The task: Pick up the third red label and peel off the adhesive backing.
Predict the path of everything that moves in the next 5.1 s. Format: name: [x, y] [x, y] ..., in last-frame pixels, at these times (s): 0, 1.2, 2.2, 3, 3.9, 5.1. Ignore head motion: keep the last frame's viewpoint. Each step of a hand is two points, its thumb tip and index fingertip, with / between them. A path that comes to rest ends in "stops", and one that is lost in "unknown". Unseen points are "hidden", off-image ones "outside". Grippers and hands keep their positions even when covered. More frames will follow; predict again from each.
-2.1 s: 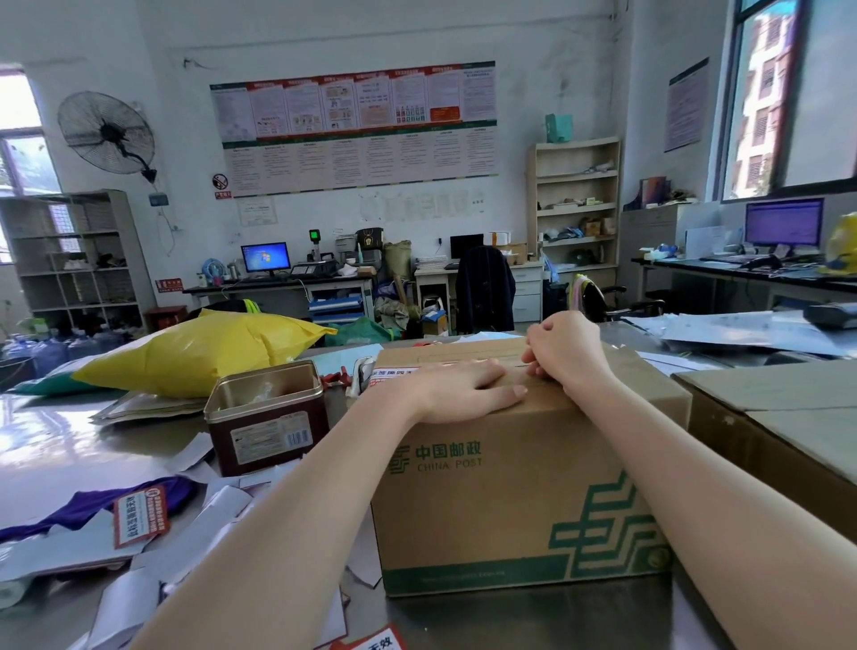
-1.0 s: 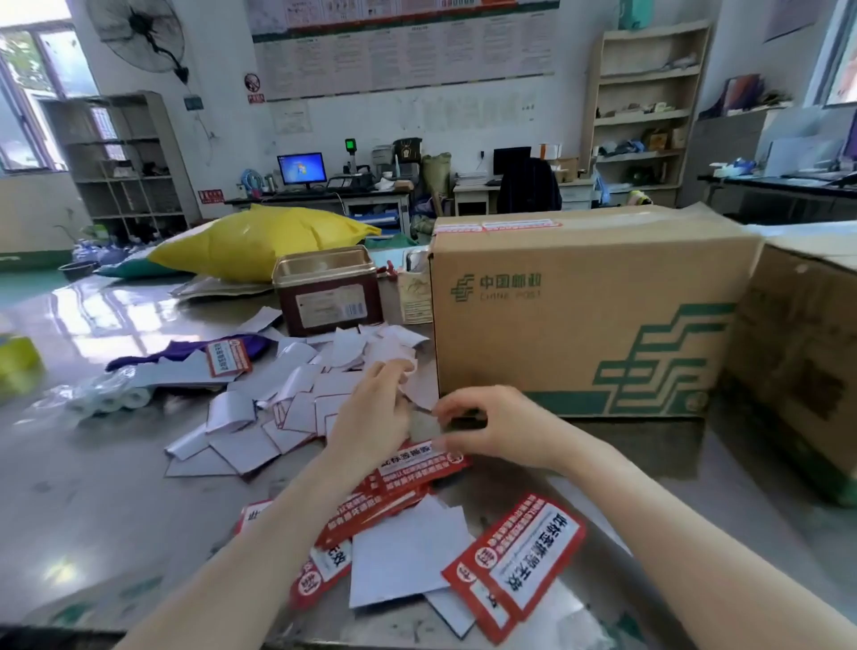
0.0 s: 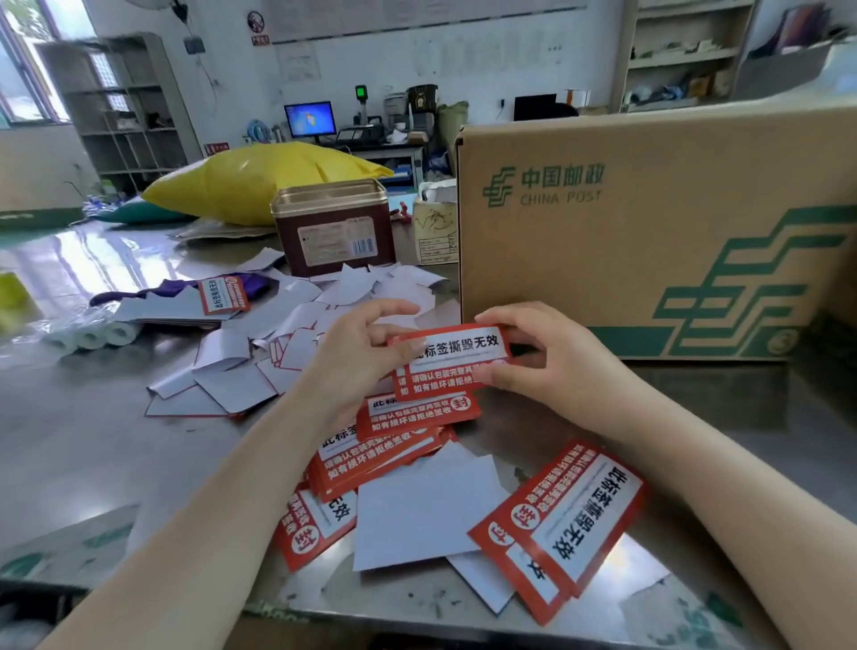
red and white seal label: [450, 359] [469, 343] [503, 363] [481, 336] [465, 346] [465, 346]
left hand: [427, 337]/[424, 308] [422, 311]/[434, 312] [451, 358]/[466, 389] [454, 343]/[477, 359] [458, 344]/[483, 356] [456, 337]/[468, 343]
right hand: [473, 367]/[468, 310] [504, 320]/[513, 302] [526, 302]/[518, 309] [458, 357]/[449, 338] [465, 352]/[455, 339] [468, 348]/[458, 333]

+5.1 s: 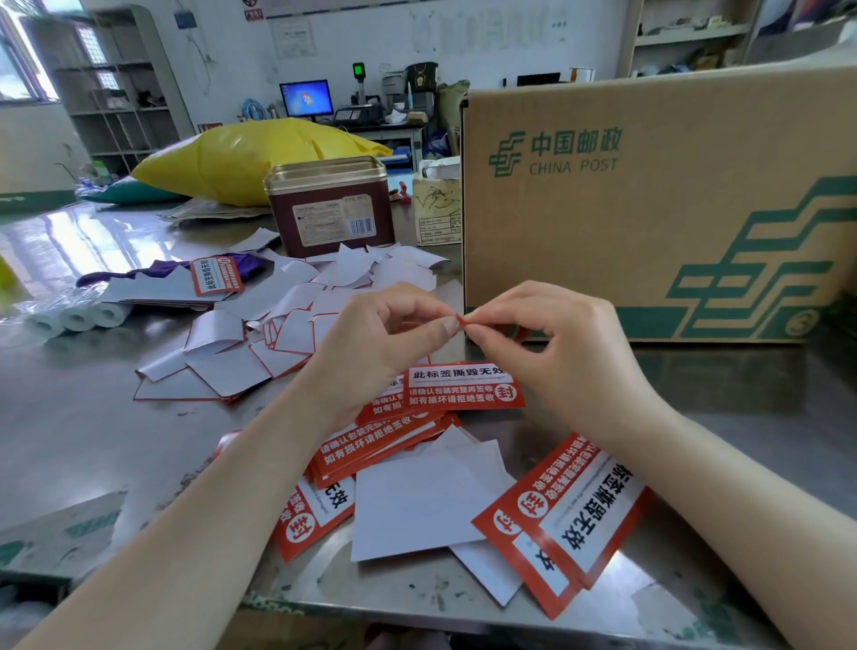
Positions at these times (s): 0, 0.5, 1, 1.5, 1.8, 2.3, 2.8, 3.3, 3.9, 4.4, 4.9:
red and white seal label: [469, 326] [501, 298] [491, 311] [468, 311] [469, 317] [469, 329] [475, 315] [474, 330] [476, 328] [502, 300] [499, 303]
white backing paper with red edge: hidden hidden hidden hidden hidden hidden [470, 317] [455, 319] [440, 338] [414, 320] [392, 324]
left hand: [459, 316]/[471, 323] [460, 316]/[474, 325] [447, 310]/[464, 318] [449, 301]/[462, 306] [458, 308]/[468, 310] [467, 316]/[482, 318] [458, 315]/[471, 322] [451, 307]/[455, 320] [431, 326]/[424, 327] [387, 307]/[382, 308] [364, 322]/[359, 307]
right hand: [472, 327]/[461, 312] [517, 301]/[491, 274] [501, 313]/[475, 291] [478, 314]/[465, 292] [481, 313]/[469, 306] [471, 318]/[465, 314] [491, 297]/[476, 316] [485, 301]/[471, 317] [506, 274]/[491, 294] [551, 241]/[525, 280] [547, 247]/[517, 273]

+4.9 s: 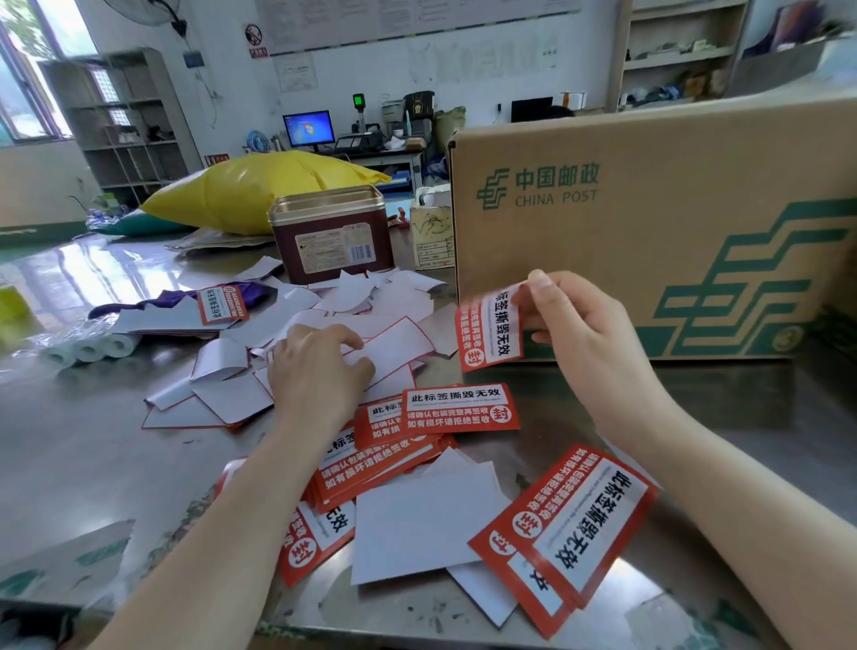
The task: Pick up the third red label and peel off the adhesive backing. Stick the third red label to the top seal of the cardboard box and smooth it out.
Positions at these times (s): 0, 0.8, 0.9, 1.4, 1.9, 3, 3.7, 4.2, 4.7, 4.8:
red and white seal label: [490, 328] [463, 352] [458, 335] [467, 323] [482, 307] [482, 286] [630, 23] [648, 95] [649, 103] [653, 103]
left hand: [363, 348]/[358, 333] [436, 324]/[424, 321] [432, 320]/[420, 318] [415, 305]/[433, 312] [401, 314]/[445, 317] [417, 272]/[409, 296] [530, 35]/[521, 52] [585, 112]/[595, 119] [602, 104]/[597, 128] [621, 95]/[620, 115]
right hand: [533, 275]/[506, 299] [482, 318]/[466, 316] [487, 311]/[469, 307] [539, 268]/[527, 267] [516, 282]/[506, 303] [533, 266]/[530, 311] outside/[699, 40] [698, 51]/[700, 101] [691, 67]/[702, 105] [692, 72]/[704, 110]

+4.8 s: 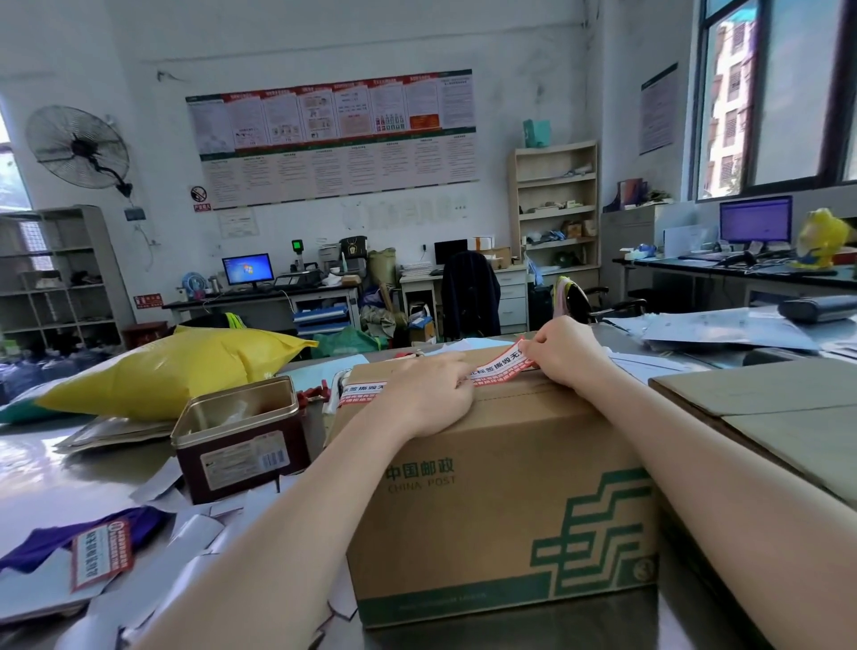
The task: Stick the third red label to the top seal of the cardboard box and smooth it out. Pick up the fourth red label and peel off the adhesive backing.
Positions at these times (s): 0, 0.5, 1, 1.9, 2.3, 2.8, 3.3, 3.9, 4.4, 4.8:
red and white seal label: outside outside outside outside outside outside outside [366, 602] [387, 598] [392, 601]
left hand: [469, 374]/[476, 374] [486, 385]/[494, 378] [475, 379]/[486, 384] [506, 401]/[479, 383] [444, 456]/[435, 409] [326, 612]/[341, 589] [331, 636]/[348, 635] [292, 617]/[313, 646] outside outside
right hand: [524, 340]/[537, 368] [526, 341]/[542, 358] [510, 363]/[484, 370] [531, 379]/[538, 406] [506, 502]/[490, 480] outside outside [410, 607]/[378, 596] [415, 595]/[388, 579] [429, 596]/[388, 596]

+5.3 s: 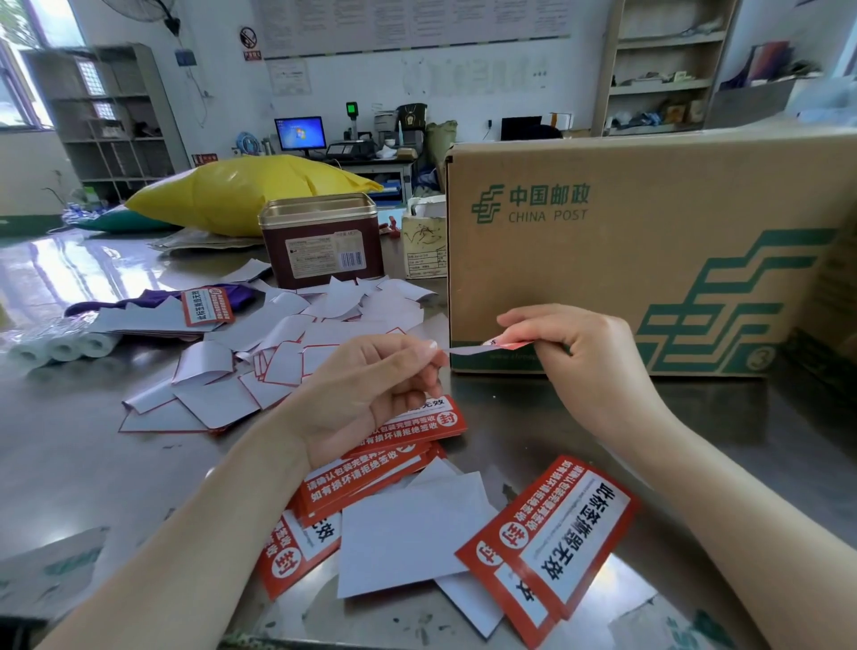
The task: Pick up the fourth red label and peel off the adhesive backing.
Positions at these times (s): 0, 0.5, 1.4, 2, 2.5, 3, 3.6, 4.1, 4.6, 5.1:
red and white seal label: [491, 346] [468, 352] [463, 371] [469, 385] [461, 364] [466, 358] [478, 355] [488, 352] [486, 328] [485, 327]
white backing paper with red edge: hidden hidden hidden hidden [450, 365] [442, 364] [443, 366] [432, 358] [404, 351] [365, 350]
left hand: [437, 345]/[451, 369] [431, 354]/[449, 355] [456, 361]/[467, 364] [458, 365]/[469, 368] [449, 358]/[446, 369] [454, 355]/[448, 360] [434, 353]/[450, 359] [418, 348]/[429, 362] [375, 332]/[389, 342] [323, 322]/[330, 343]
right hand: [544, 335]/[497, 337] [532, 348]/[482, 340] [465, 369]/[454, 353] [459, 367]/[453, 364] [473, 349]/[458, 362] [471, 344]/[457, 357] [502, 320]/[466, 332] [524, 293]/[487, 338] [533, 284]/[493, 319] [531, 285]/[497, 320]

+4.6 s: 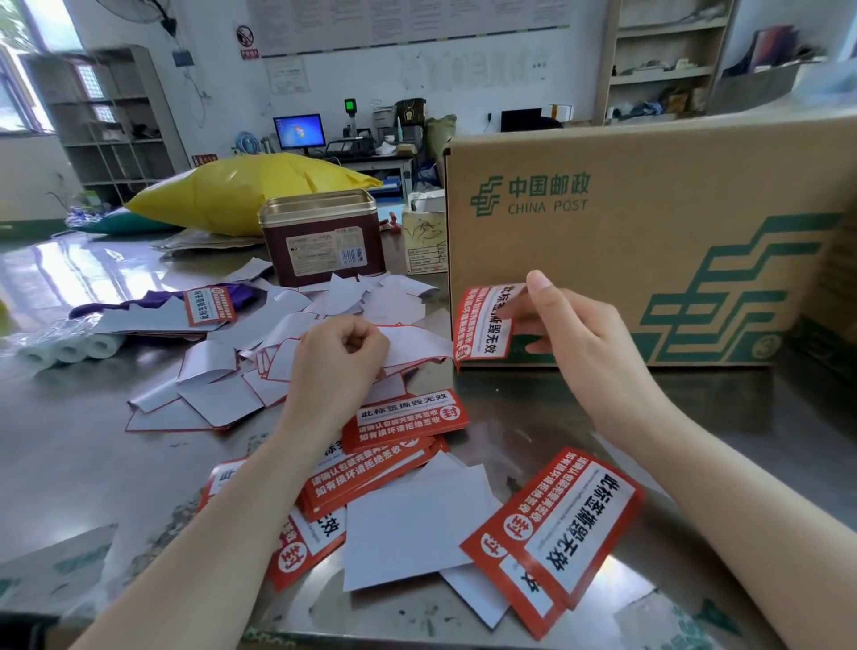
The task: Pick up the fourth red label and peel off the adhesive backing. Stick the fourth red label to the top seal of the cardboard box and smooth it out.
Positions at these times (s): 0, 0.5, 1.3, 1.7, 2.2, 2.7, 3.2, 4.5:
red and white seal label: [487, 322] [487, 321] [468, 355] [485, 343] [477, 308] [474, 316] [525, 249] [711, 111]
white backing paper with red edge: [406, 346] [367, 345] [403, 358] hidden hidden hidden hidden hidden
left hand: [377, 327]/[390, 338] [325, 319]/[332, 340] [446, 332]/[434, 328] [435, 314]/[451, 320] [423, 309]/[460, 316] [424, 320]/[419, 317] [456, 227]/[439, 262] [655, 121]/[657, 136]
right hand: [534, 276]/[494, 312] [532, 276]/[498, 312] [490, 314]/[474, 345] [554, 272]/[539, 264] [521, 296]/[503, 304] [518, 301]/[503, 303] [595, 226]/[572, 281] [756, 75]/[760, 99]

